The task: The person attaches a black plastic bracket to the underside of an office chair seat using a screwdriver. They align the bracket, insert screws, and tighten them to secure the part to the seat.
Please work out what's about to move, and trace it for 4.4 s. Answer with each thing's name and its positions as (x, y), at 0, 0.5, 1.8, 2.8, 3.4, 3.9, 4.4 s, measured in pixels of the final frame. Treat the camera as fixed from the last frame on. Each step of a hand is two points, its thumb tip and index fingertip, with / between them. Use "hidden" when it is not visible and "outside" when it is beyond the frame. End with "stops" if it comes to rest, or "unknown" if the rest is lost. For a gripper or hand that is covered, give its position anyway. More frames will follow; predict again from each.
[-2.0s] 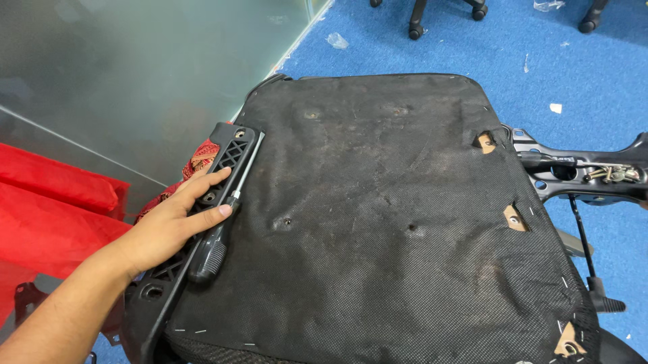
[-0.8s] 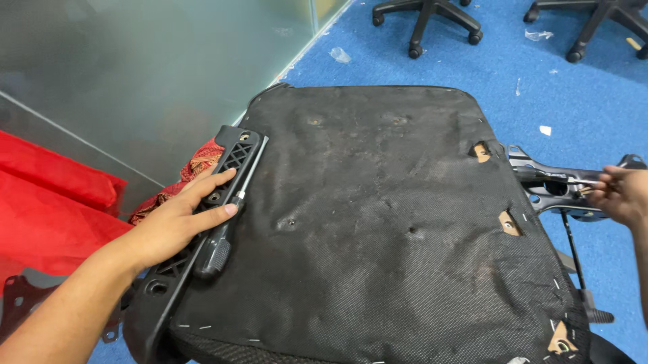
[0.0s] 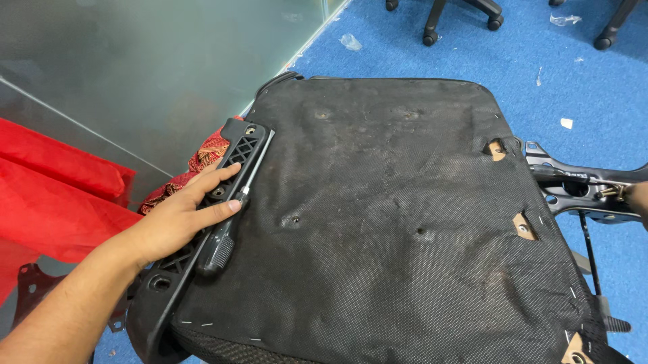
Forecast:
black plastic armrest bracket: (202, 216) (207, 216) (182, 242) (182, 236) (178, 264) stops
silver screw: hidden (635, 118) (136, 315) hidden (149, 331) stops
left hand: (238, 205)/(241, 168) (243, 204)/(245, 168) (199, 227)/(209, 187) (214, 239)/(210, 190) (211, 238)/(206, 193) (214, 236)/(219, 212) (201, 224)/(216, 207)
right hand: (628, 168)/(622, 171) outside/(645, 115) (142, 318)/(133, 307) (128, 345)/(128, 338) (219, 228)/(204, 232) (181, 221)/(190, 216) (222, 227)/(196, 222)

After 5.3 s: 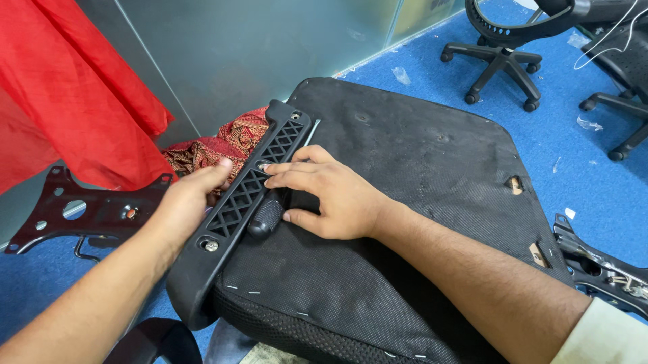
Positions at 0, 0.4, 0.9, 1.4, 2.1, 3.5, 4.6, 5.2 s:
black-handled screwdriver: (277, 198) (275, 201) (263, 135) (294, 65) (236, 111) (218, 121) (282, 115) (221, 210)
black plastic armrest bracket: (243, 197) (244, 199) (245, 202) (246, 200) (250, 199) (252, 199) (247, 201) (255, 190)
left hand: (222, 161)/(228, 186) (241, 176)/(245, 190) (243, 178)/(254, 195) (242, 180)/(256, 201) (247, 178)/(255, 195) (253, 179)/(255, 191) (243, 183)/(256, 203) (238, 180)/(258, 178)
right hand: (292, 220)/(269, 187) (292, 221)/(270, 187) (267, 163)/(266, 112) outside (257, 40)/outside outside/(237, 48) outside (213, 247)/(216, 212)

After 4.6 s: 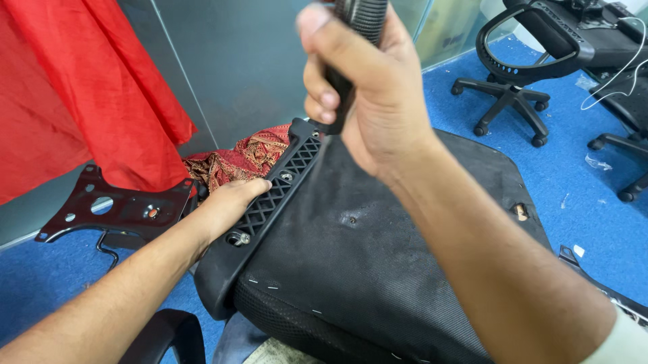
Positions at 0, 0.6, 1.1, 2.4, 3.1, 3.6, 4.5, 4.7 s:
black-handled screwdriver: (335, 116) (254, 204) (255, 190) (278, 120) (288, 130) (321, 137) (367, 161) (386, 201)
silver screw: (243, 239) (243, 239) (243, 239) (229, 243) (222, 262) (227, 248) (297, 227) (297, 227)
left hand: (264, 184)/(273, 205) (256, 183)/(273, 183) (256, 191)/(267, 195) (265, 183)/(263, 195) (261, 182)/(268, 198) (264, 183)/(274, 203) (285, 217)/(260, 200) (286, 212)/(264, 204)
right hand: (321, 24)/(317, 14) (238, 238)/(242, 206) (236, 216)/(239, 192) (313, 31)/outside (330, 40)/(334, 5) (373, 72)/(372, 65) (372, 102)/(373, 107) (332, 176)/(333, 177)

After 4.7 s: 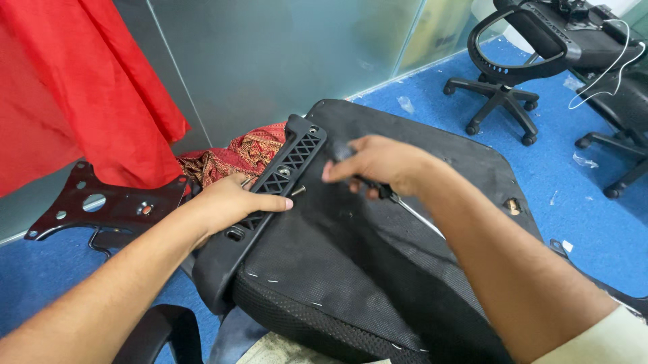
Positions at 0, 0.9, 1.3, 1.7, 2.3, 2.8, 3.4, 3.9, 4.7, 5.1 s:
black-handled screwdriver: (386, 192) (299, 177) (277, 188) (272, 198) (313, 213) (261, 203) (252, 213) (259, 204) (331, 224) (323, 127)
black plastic armrest bracket: (263, 196) (258, 205) (260, 207) (263, 199) (266, 198) (264, 195) (262, 196) (266, 192) (258, 214) (268, 205)
silver screw: (299, 191) (286, 194) (262, 213) (258, 224) (251, 227) (245, 229) (240, 235) (243, 241) (246, 246) (243, 248)
silver screw: hidden hidden hidden (240, 185) (242, 183) hidden hidden hidden (239, 200) (237, 203)
left hand: (287, 203)/(264, 196) (267, 186)/(266, 201) (255, 183)/(265, 204) (256, 181)/(254, 199) (255, 181)/(255, 189) (253, 184)/(256, 194) (250, 186)/(257, 193) (245, 195)/(258, 204) (244, 240)/(267, 209) (243, 243)/(254, 216)
right hand: (333, 168)/(333, 169) (292, 199)/(292, 195) (268, 216)/(266, 208) (265, 222)/(260, 209) (246, 237)/(246, 219) (255, 227)/(264, 220) (253, 237)/(264, 230) (248, 242)/(257, 218) (267, 208)/(264, 197) (346, 33)/(363, 27)

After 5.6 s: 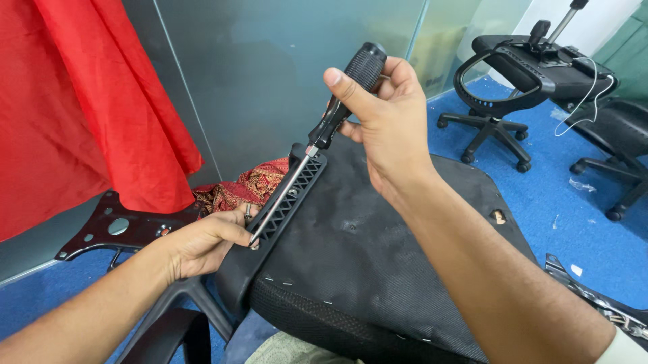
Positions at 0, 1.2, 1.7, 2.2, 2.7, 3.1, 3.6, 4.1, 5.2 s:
black-handled screwdriver: (318, 142) (307, 146) (309, 149) (302, 151) (284, 149) (273, 142) (264, 142) (268, 143) (274, 138)
left hand: (252, 243)/(270, 226) (249, 243)/(264, 225) (251, 241)/(263, 226) (252, 238)/(270, 225) (262, 219)/(265, 217) (257, 222)/(260, 225) (260, 220)/(263, 223) (260, 222)/(264, 227) (260, 215)/(265, 215)
right hand: (331, 72)/(362, 65) (306, 80)/(347, 28) (309, 81)/(350, 34) (294, 81)/(336, 22) (274, 66)/(296, 22) (282, 52)/(277, 18) (257, 46)/(246, 4) (273, 42)/(249, 2) (274, 28)/(261, 5)

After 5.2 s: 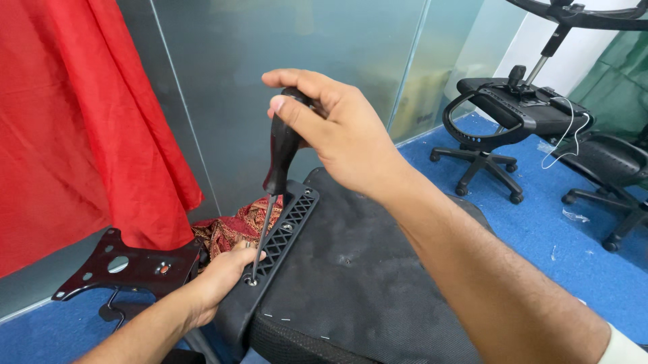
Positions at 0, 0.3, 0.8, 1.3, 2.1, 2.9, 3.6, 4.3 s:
right hand: (276, 100)/(265, 81) (290, 106)/(271, 100) (277, 109)/(276, 112) (265, 116)/(267, 110) (299, 108)/(265, 88) (288, 110)/(258, 80) (267, 112)/(256, 86) (269, 116)/(284, 122)

